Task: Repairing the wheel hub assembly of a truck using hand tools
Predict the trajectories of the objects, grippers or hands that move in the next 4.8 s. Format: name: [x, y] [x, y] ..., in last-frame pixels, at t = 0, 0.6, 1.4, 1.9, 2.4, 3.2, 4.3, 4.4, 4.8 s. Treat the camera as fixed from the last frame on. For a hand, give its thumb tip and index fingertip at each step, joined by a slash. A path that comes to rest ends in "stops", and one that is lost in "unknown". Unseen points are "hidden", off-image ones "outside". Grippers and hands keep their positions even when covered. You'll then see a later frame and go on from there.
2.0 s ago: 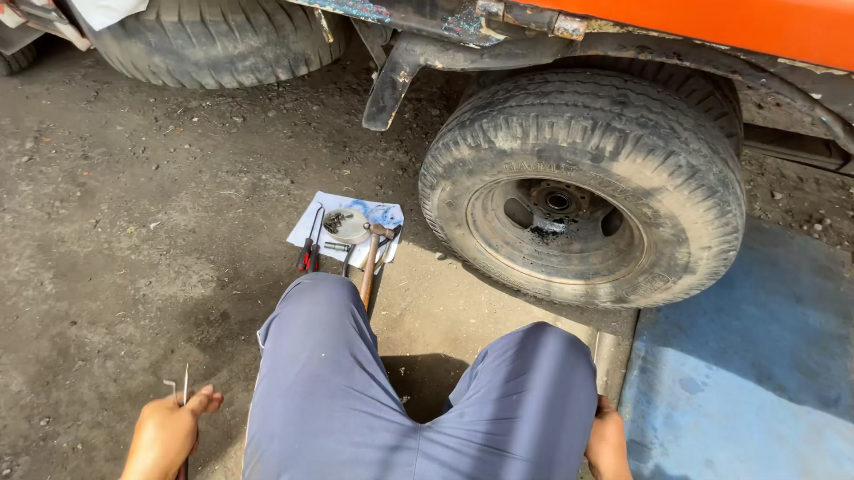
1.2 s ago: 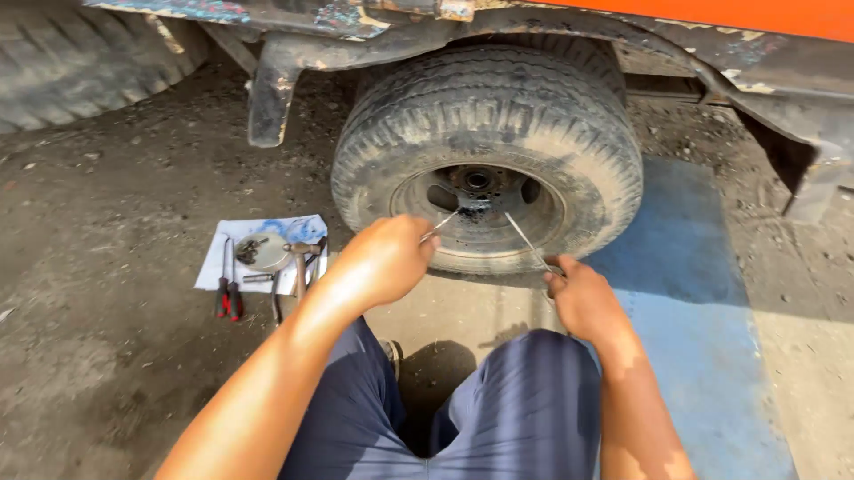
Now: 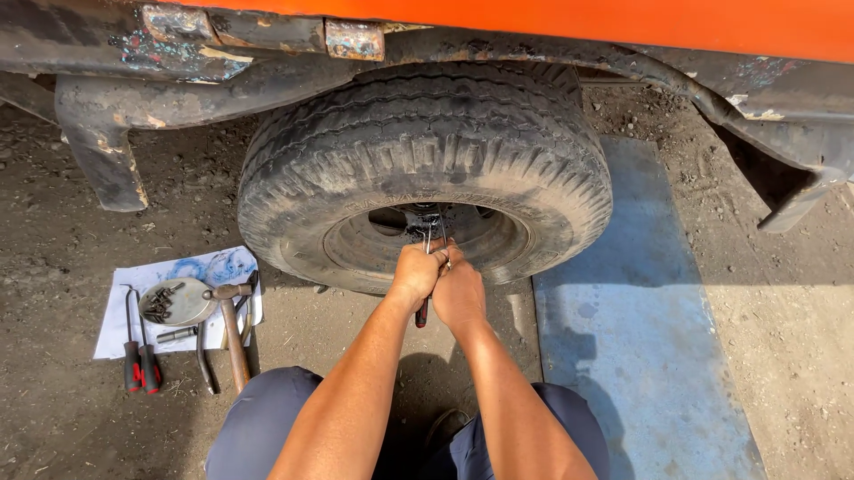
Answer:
pair of picks with red-and-black handles: [424, 275] [420, 273] [388, 263] [329, 271] [321, 266] [237, 237] stops
thin metal rod tool: [446, 248] [444, 245] [450, 243] [464, 227] [473, 244] [461, 251] [459, 254] [458, 254] [453, 258]
left hand: [448, 255]/[451, 246] [449, 257]/[451, 244] [389, 285]/[387, 287] [340, 284]/[339, 284] [333, 280]/[324, 288] [279, 222]/[263, 244] stops
right hand: [446, 263]/[447, 247] [445, 264]/[452, 244] [449, 249]/[447, 239] [465, 239]/[466, 236] [482, 259]/[480, 257] [464, 271]/[459, 257] [463, 274]/[459, 258] [462, 274]/[458, 259] [457, 274]/[453, 267]

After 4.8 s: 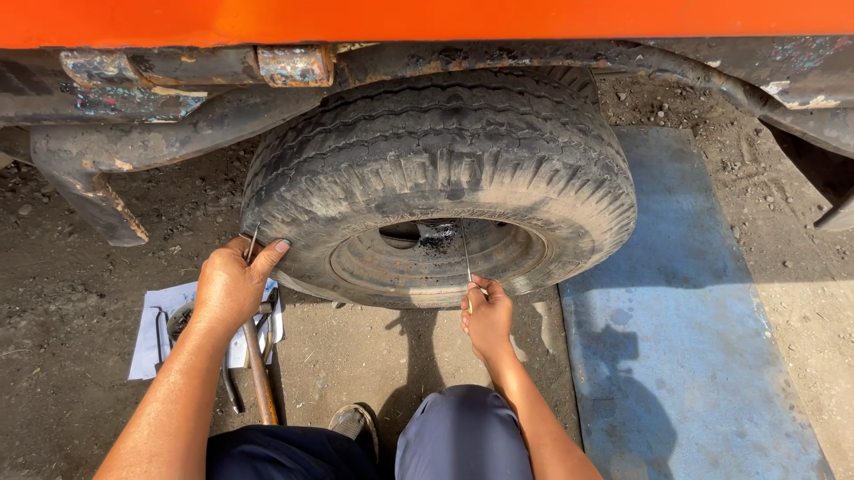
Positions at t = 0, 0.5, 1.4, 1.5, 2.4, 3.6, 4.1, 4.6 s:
thin metal rod tool: [468, 269] [466, 267] [495, 259] [487, 262] [494, 259] [479, 263] stops
right hand: [473, 286]/[469, 278] [469, 288]/[467, 274] [506, 273]/[499, 262] [499, 279]/[490, 266] [507, 273]/[501, 267] [487, 293]/[480, 275] stops

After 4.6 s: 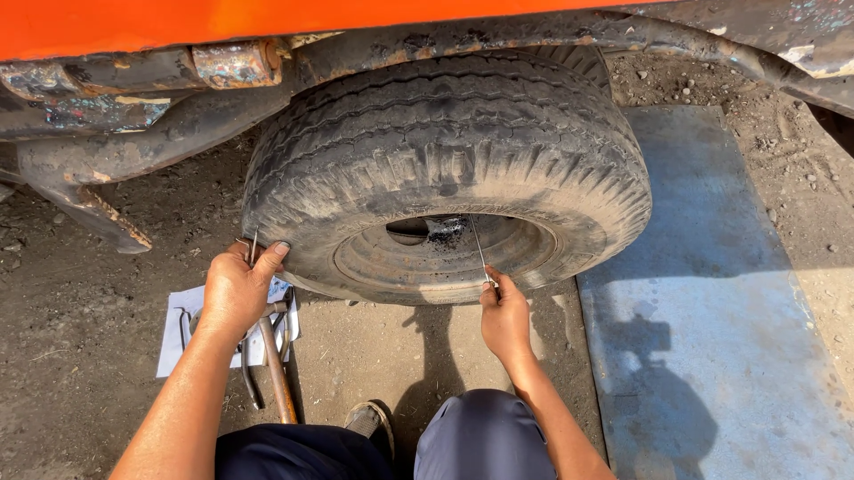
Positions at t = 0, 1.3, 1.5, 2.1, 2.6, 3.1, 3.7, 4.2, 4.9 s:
thin metal rod tool: [483, 261] [481, 260] [479, 262] [502, 253] [481, 259] [504, 252] [493, 256] [489, 256] [487, 280]
right hand: [488, 288]/[484, 270] [486, 287]/[482, 269] [484, 285]/[481, 271] [516, 272]/[508, 264] [484, 285]/[479, 270] [517, 276]/[510, 267] [497, 279]/[489, 263] [493, 287]/[486, 275] [489, 295]/[483, 283]

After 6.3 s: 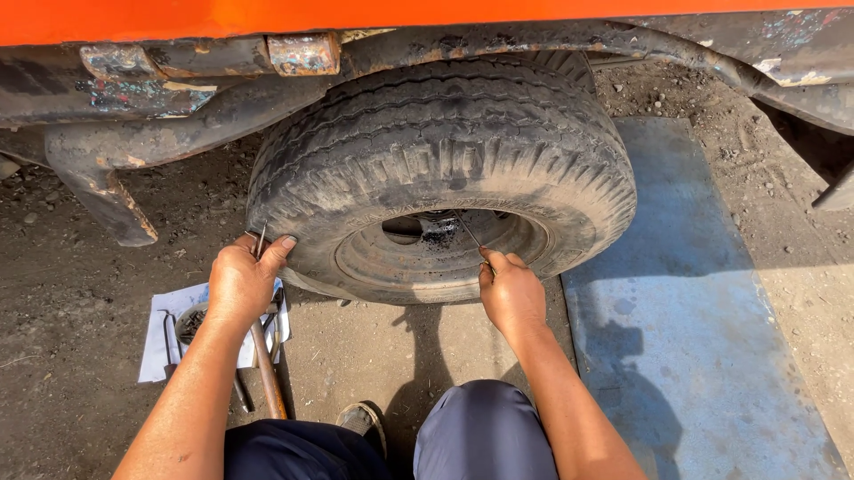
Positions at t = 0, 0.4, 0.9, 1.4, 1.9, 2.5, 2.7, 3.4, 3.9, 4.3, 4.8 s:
pair of picks with red-and-black handles: [258, 260] [256, 259] [257, 258] [258, 256] [292, 300] [446, 275] [454, 268] [455, 273] [452, 272] [471, 266] [459, 263]
thin metal rod tool: [480, 247] [480, 245] [476, 245] [487, 222] [474, 236] [479, 232] [480, 239] [486, 248] [481, 249] [491, 236] [482, 244]
left hand: [285, 240]/[275, 263] [285, 239]/[275, 263] [288, 237]/[276, 260] [289, 238]/[278, 263] [315, 244]/[326, 274] [460, 230]/[465, 242] [472, 227]/[474, 232] [473, 231]/[469, 225] [469, 232]/[466, 225] [481, 224]/[485, 226] [474, 227]/[476, 229]
right hand: [485, 270]/[481, 255] [487, 269]/[483, 252] [479, 269]/[477, 254] [502, 234]/[493, 234] [479, 260]/[481, 250] [489, 239]/[489, 243] [484, 247]/[482, 242] [479, 251]/[473, 247] [475, 253]/[468, 251] [492, 242]/[487, 241] [481, 252]/[477, 252]

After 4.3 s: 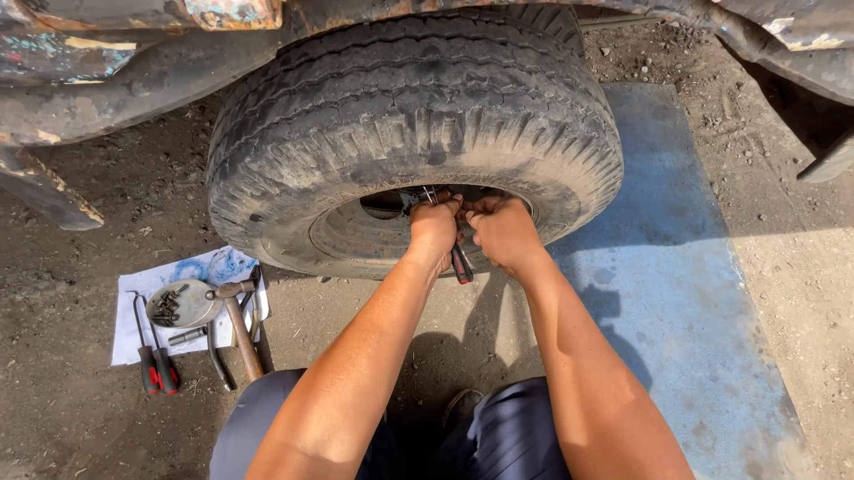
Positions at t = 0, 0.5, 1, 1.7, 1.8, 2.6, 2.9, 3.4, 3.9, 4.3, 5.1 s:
pair of picks with red-and-black handles: [450, 240] [438, 237] [431, 240] [454, 238] [455, 235] [433, 239] [433, 238] [442, 243] [430, 236] [435, 237] [439, 237]
thin metal rod tool: [470, 209] [460, 218] [460, 220] [476, 207] [476, 208] [464, 223] [463, 220] [462, 228] [466, 232] [474, 234] [470, 227]
left hand: [460, 197]/[464, 199] [453, 199]/[455, 202] [451, 205]/[450, 203] [464, 193]/[467, 200] [462, 193]/[468, 200] [451, 201]/[446, 197] [451, 201]/[446, 196] [451, 199]/[451, 196] [451, 200]/[452, 200] stops
right hand: [470, 216]/[466, 214] [459, 227]/[455, 226] [453, 226]/[448, 222] [478, 216]/[472, 213] [479, 213]/[466, 211] [460, 227]/[458, 216] [460, 222]/[455, 213] [460, 235]/[454, 226] [465, 239]/[458, 220] [469, 245]/[462, 223] [464, 242]/[457, 231]

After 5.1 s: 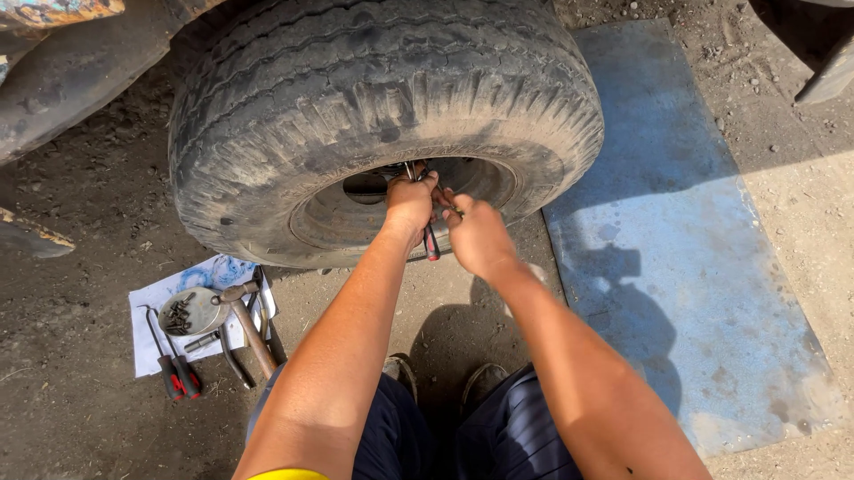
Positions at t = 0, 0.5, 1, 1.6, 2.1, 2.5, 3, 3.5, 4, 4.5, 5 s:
pair of picks with red-and-black handles: [424, 217] [420, 218] [415, 218] [436, 213] [426, 217] [423, 218] [440, 211] [425, 217] [423, 216] [431, 218] [360, 244]
thin metal rod tool: [450, 204] [449, 205] [450, 210] [463, 181] [460, 203] [457, 206] [473, 180] [460, 207] [457, 204] [468, 195] [391, 231]
left hand: [434, 172]/[438, 173] [437, 174]/[434, 176] [433, 177]/[427, 172] [445, 163]/[451, 174] [442, 177]/[435, 171] [439, 178]/[430, 169] [450, 164]/[460, 176] [443, 176]/[435, 172] [441, 178]/[437, 169] [442, 176]/[452, 187] [376, 207]/[374, 196]
right hand: [444, 220]/[437, 209] [448, 214]/[441, 203] [447, 215]/[438, 201] [468, 189]/[461, 185] [456, 208]/[449, 203] [455, 211]/[446, 201] [471, 188]/[463, 184] [460, 211]/[454, 204] [457, 206]/[447, 196] [464, 199]/[455, 197] [392, 237]/[389, 228]

